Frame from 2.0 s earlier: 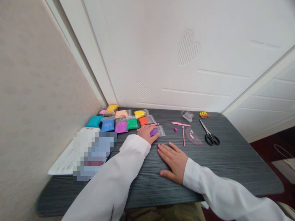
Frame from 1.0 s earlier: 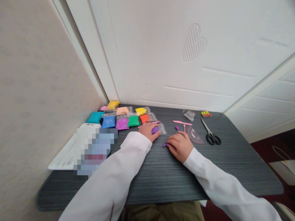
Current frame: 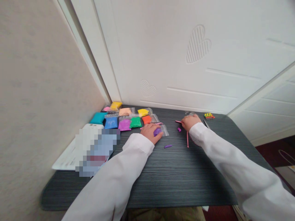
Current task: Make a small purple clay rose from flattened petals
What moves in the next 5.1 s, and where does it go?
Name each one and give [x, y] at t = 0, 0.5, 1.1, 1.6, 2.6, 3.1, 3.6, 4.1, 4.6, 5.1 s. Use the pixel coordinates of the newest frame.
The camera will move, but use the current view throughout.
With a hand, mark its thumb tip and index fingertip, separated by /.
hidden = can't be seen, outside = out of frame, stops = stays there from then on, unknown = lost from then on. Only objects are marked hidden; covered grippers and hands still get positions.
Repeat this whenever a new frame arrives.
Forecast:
pink plastic clay knife: [180, 122] [186, 127] [175, 147] [174, 148] [174, 150] [172, 149] [193, 132] [199, 130] [204, 135] [204, 135]
left hand: [162, 133]/[161, 127] [164, 135]/[163, 130] [170, 147]/[168, 145] [171, 148]/[168, 146] [168, 148]/[167, 148] [166, 147]/[165, 147] [169, 142]/[169, 138] [169, 142]/[164, 143] [166, 138]/[166, 127] [166, 136]/[166, 121]
right hand: [182, 123]/[184, 124] [189, 132]/[189, 128] [178, 153]/[176, 149] [178, 156]/[175, 153] [177, 156]/[175, 155] [176, 156]/[175, 156] [196, 141]/[194, 135] [196, 138]/[195, 133] [186, 141]/[183, 138] [172, 132]/[170, 133]

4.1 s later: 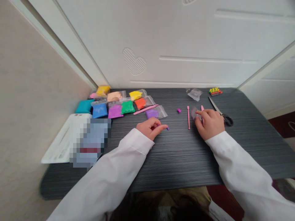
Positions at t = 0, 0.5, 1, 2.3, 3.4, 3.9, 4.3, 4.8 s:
bag of dark purple clay: [154, 113] [154, 113] [159, 114] [160, 112] [156, 114] [166, 118] [167, 121] [164, 116]
pink plastic clay knife: [202, 109] [206, 114] stops
left hand: [166, 126]/[160, 128] [160, 122]/[160, 108] [161, 120]/[157, 101] [164, 118]/[162, 112] [164, 120]/[159, 101] [169, 125]/[170, 106] [172, 129]/[172, 109] [168, 124]/[166, 105]
right hand: [198, 118]/[197, 113] [186, 123]/[182, 120] [168, 114]/[166, 115] [173, 114]/[172, 114] [176, 113]/[175, 112] [171, 117]/[169, 115] [169, 120]/[167, 119] [172, 121]/[165, 114]

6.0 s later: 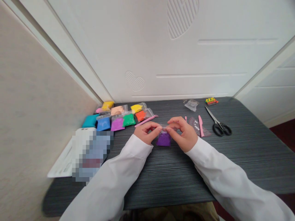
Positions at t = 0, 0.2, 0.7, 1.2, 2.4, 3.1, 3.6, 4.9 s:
bag of dark purple clay: [164, 138] [162, 134] [164, 133] [166, 131] [167, 107] stops
left hand: [162, 129]/[161, 129] [158, 124]/[158, 126] [160, 126]/[159, 127] [157, 124]/[158, 124] [165, 134]/[164, 130] [159, 149]/[159, 133] [176, 147]/[172, 130] [175, 146]/[170, 129]
right hand: [168, 131]/[168, 124] [170, 127]/[169, 124] [171, 126]/[170, 128] [173, 122]/[172, 124] [174, 130]/[170, 127] [176, 127]/[173, 127] [179, 124]/[176, 124] [180, 123]/[176, 122]

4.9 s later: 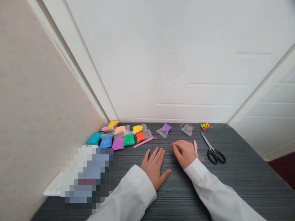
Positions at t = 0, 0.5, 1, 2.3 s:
left hand: [169, 171]/[166, 152] [168, 164]/[166, 148] [160, 178]/[162, 160] [159, 175]/[160, 156]

